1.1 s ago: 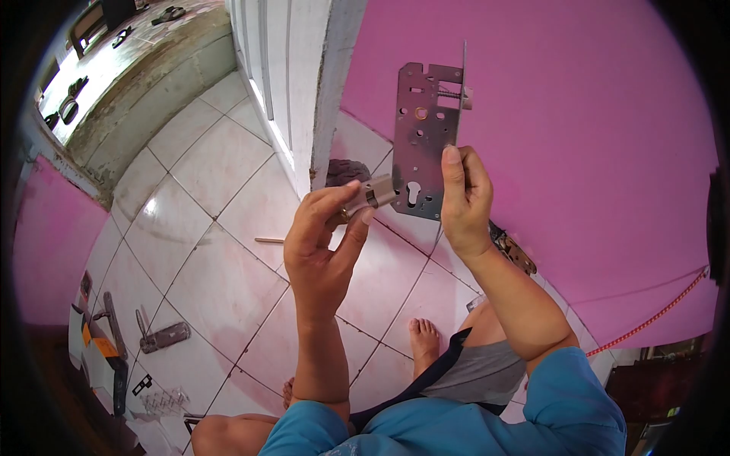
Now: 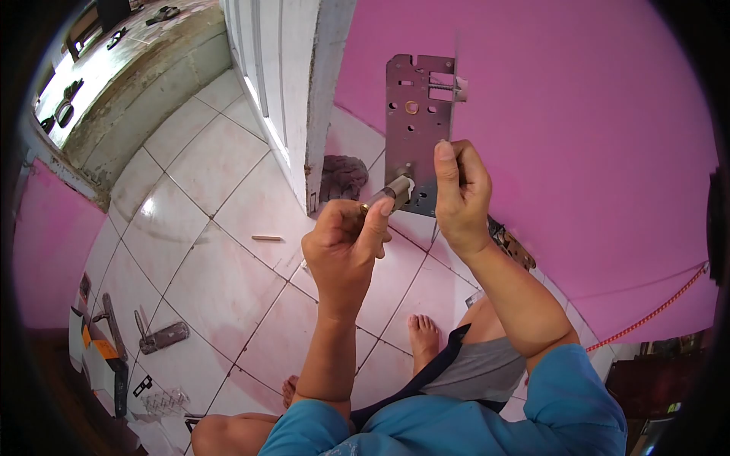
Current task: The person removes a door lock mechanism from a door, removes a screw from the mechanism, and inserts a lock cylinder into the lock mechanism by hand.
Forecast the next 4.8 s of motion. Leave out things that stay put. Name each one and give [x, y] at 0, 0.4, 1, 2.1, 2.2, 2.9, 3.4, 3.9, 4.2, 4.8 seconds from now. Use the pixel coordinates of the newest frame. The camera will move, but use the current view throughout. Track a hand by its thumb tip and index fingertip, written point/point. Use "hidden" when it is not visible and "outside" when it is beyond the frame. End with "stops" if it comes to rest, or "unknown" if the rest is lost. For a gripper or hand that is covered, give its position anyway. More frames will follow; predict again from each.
metal mortise lock body: [419, 133] [410, 137] [403, 142] [402, 139] [404, 139] [439, 132] [444, 140] [433, 137] [435, 136] [427, 138]
silver lock cylinder: [390, 195] [393, 197] [385, 204] [390, 193] [391, 191] [410, 188] [421, 192] [428, 202] stops
left hand: [383, 201]/[371, 218] [394, 207]/[379, 228] [394, 204]/[376, 226] [383, 195]/[381, 206] [385, 197]/[378, 198] [424, 218]/[383, 175] [445, 229]/[387, 180] [452, 238]/[391, 185] stops
right hand: [441, 147]/[440, 169] [431, 153]/[433, 172] [421, 157]/[431, 177] [420, 150]/[427, 176] [425, 147]/[430, 175] [461, 146]/[425, 154] [470, 137]/[423, 160] [467, 139]/[424, 155] stops

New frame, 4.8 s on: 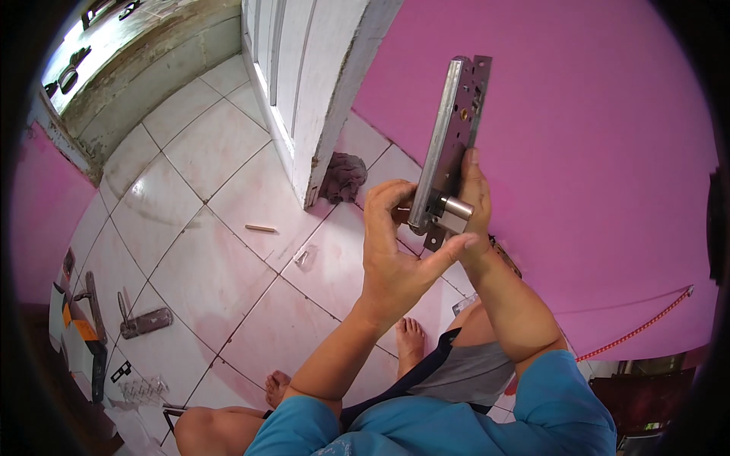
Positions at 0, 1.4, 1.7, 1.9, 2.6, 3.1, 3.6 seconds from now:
metal mortise lock body: [447, 144] [448, 142] [446, 138] [427, 142] [402, 161] [390, 167] [337, 158]
silver lock cylinder: [446, 204] [439, 197] [436, 196] [408, 196] [394, 212] [378, 216] [333, 217]
left hand: [466, 239]/[411, 183] [461, 230]/[407, 180] [452, 223]/[407, 170] [412, 200]/[412, 173] [374, 176]/[416, 190] [366, 189]/[391, 191] [318, 185]/[353, 186]
right hand: [480, 148]/[442, 163] [473, 151]/[432, 165] [473, 148]/[435, 163] [453, 152]/[442, 175] [413, 165]/[430, 193] [429, 160]/[425, 189] [440, 184]/[419, 174]

